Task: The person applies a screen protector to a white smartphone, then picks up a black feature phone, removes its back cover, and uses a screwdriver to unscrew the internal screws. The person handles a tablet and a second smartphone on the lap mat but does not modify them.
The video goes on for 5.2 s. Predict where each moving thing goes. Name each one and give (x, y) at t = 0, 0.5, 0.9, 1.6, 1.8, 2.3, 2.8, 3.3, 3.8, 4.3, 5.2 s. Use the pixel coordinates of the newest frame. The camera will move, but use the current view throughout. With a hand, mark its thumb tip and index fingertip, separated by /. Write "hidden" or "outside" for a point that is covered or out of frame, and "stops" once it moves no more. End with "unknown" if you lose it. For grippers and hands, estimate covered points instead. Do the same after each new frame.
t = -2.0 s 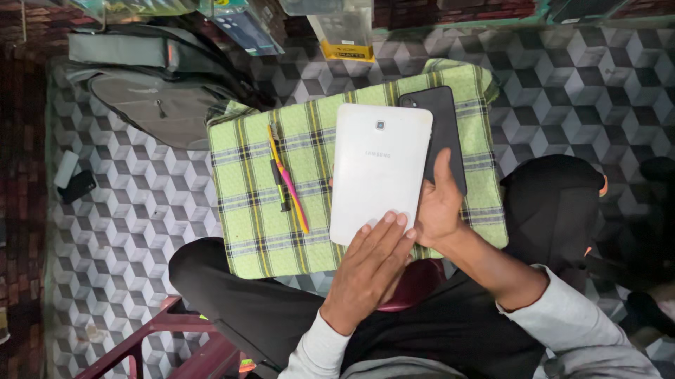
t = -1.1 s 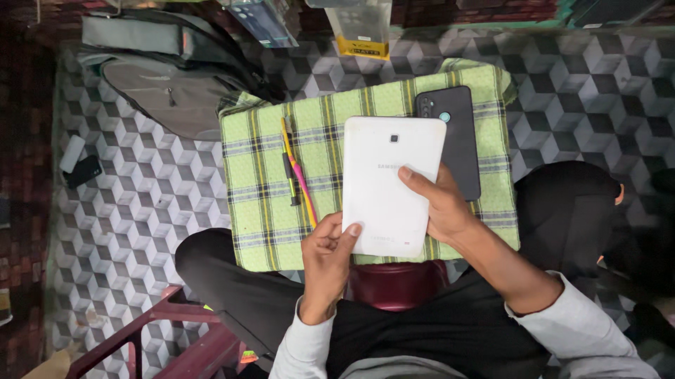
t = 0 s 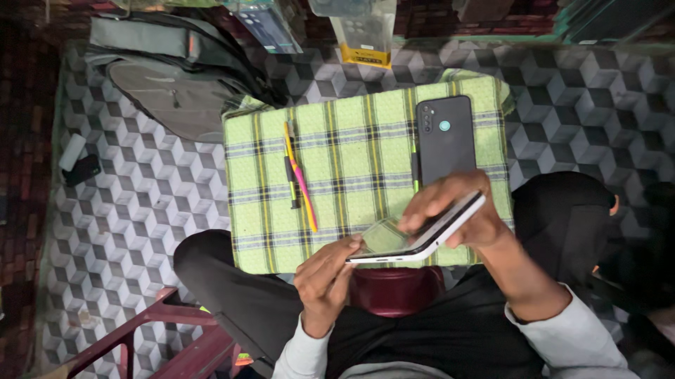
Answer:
white Samsung tablet: (406, 236) (399, 238) (393, 236) (407, 251) (404, 249) (399, 249) (397, 248) (401, 243) (381, 244) (384, 244) (391, 241)
left hand: (353, 256)/(354, 240) (352, 262)/(349, 247) (358, 261)/(356, 239) (398, 266)/(391, 244) (397, 262)/(389, 241) (413, 277)/(400, 252) (411, 283)/(394, 265) (392, 262)/(383, 235) (396, 260)/(388, 237) (391, 266)/(379, 237) (379, 262)/(375, 234)
right hand: (446, 248)/(428, 214) (444, 246)/(444, 225) (438, 241)/(438, 220) (430, 264)/(430, 243) (428, 262)/(430, 240) (426, 267)/(427, 247) (423, 273)/(425, 251) (429, 254)/(433, 233) (377, 273)/(386, 242) (387, 269)/(399, 244) (401, 256)/(411, 236)

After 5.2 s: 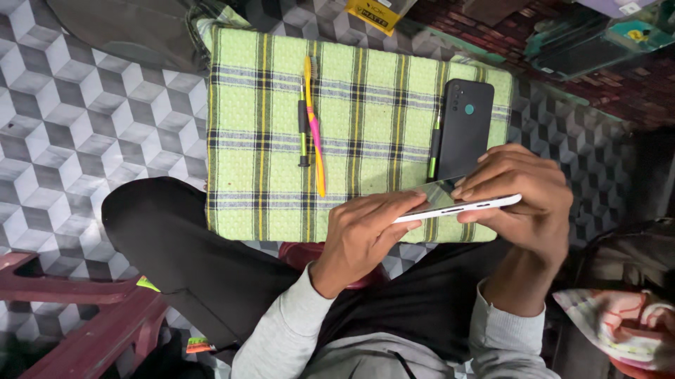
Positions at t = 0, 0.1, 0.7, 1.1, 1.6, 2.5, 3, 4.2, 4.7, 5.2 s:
white Samsung tablet: (441, 202) (444, 204) (461, 208) (455, 207) (424, 210) (409, 205) (423, 202) (424, 227) (434, 228) (430, 235)
left hand: (418, 224)/(419, 195) (416, 227)/(416, 193) (411, 232)/(414, 210) (410, 228)/(403, 204) (376, 233)/(375, 206) (399, 250)/(387, 222) (427, 242)/(410, 220) (414, 258)/(406, 233) (423, 255)/(411, 235) (433, 292)/(426, 264)
right hand: (454, 217)/(469, 197) (467, 213)/(481, 194) (526, 219)/(527, 201) (521, 215)/(517, 198) (502, 207)/(485, 197) (402, 266)/(394, 230) (435, 262)/(426, 239) (462, 254)/(434, 230) (464, 259)/(444, 236) (463, 292)/(449, 258)

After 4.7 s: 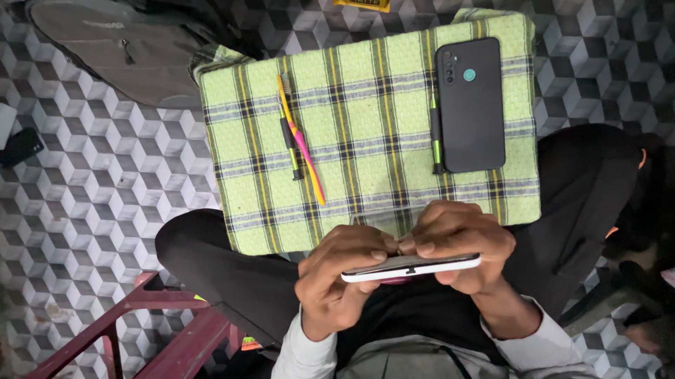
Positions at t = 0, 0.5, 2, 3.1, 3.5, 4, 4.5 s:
white Samsung tablet: (404, 246) (399, 254) (404, 252) (345, 274) (350, 278) (419, 233) (429, 237)
left hand: (383, 278)/(379, 256) (405, 312)/(393, 285) (397, 321)/(391, 288) (283, 300)/(284, 284) (272, 282)/(291, 265) (389, 266)/(375, 239) (415, 282)/(401, 237)
right hand: (439, 277)/(423, 251) (428, 315)/(418, 278) (455, 325)/(432, 292) (354, 279)/(346, 238) (356, 284)/(350, 248) (433, 236)/(421, 197) (446, 203)/(442, 205)

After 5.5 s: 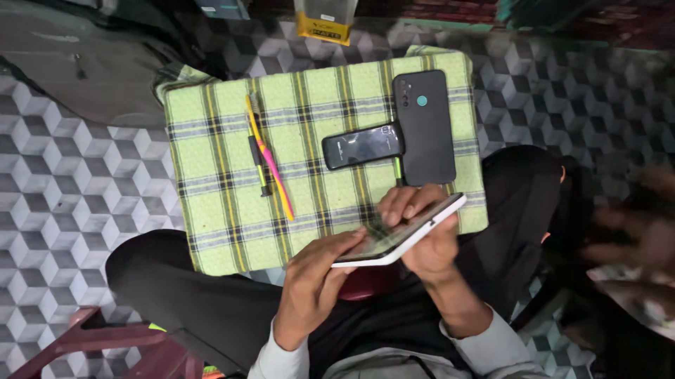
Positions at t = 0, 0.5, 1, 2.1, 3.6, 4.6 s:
white Samsung tablet: (390, 236) (377, 229) (383, 230) (399, 244) (366, 255) (343, 254)
left hand: (355, 261)/(356, 232) (357, 256)/(350, 232) (361, 259)/(359, 230) (353, 288)/(350, 263) (311, 273)/(319, 257) (320, 272)/(324, 257)
right hand: (455, 220)/(413, 209) (367, 265)/(369, 222) (400, 264)/(387, 241) (461, 253)/(464, 238) (403, 250)/(412, 233) (361, 262)/(355, 243)

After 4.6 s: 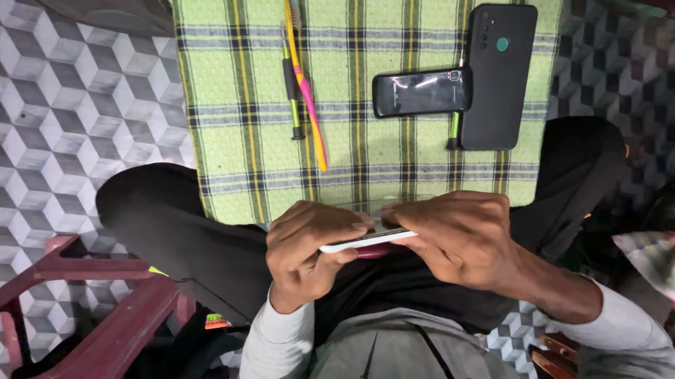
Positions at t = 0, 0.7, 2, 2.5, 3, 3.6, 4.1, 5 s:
white Samsung tablet: (382, 227) (384, 226) (478, 220) (479, 207) (472, 204) (456, 210) (432, 218) (446, 218)
left hand: (359, 250)/(359, 229) (345, 240)/(348, 214) (473, 272)/(470, 234) (495, 272)/(474, 229) (484, 289)/(483, 260) (462, 289)/(454, 252) (451, 266)/(445, 241) (438, 240)/(435, 213)
right hand: (397, 237)/(394, 215) (404, 229)/(409, 207) (485, 259)/(490, 221) (488, 266)/(503, 226) (497, 274)/(498, 247) (481, 274)/(492, 241) (449, 279)/(450, 252) (489, 241)/(486, 228)

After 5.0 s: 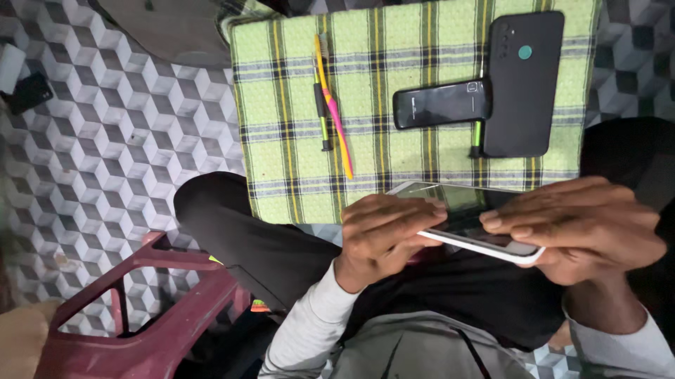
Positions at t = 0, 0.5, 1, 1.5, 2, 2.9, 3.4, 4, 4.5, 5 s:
white Samsung tablet: (466, 219) (484, 222) (484, 209) (481, 211) (494, 216) (480, 197) (408, 198) (427, 217) (454, 206) (442, 196)
left hand: (442, 238)/(441, 212) (428, 239)/(438, 207) (454, 232)/(454, 208) (456, 232)/(456, 208) (425, 217)/(441, 192) (410, 214)/(350, 148) (380, 210)/(374, 188) (416, 240)/(423, 213) (428, 229)/(432, 206) (440, 224)/(443, 188)
right hand: (523, 247)/(521, 232) (565, 262)/(548, 242) (493, 257)/(503, 235) (488, 257)/(491, 238) (514, 270)/(512, 244) (506, 280)/(496, 280) (469, 209)/(475, 176) (467, 244)/(467, 220) (497, 250)/(509, 207) (479, 229)/(488, 212)

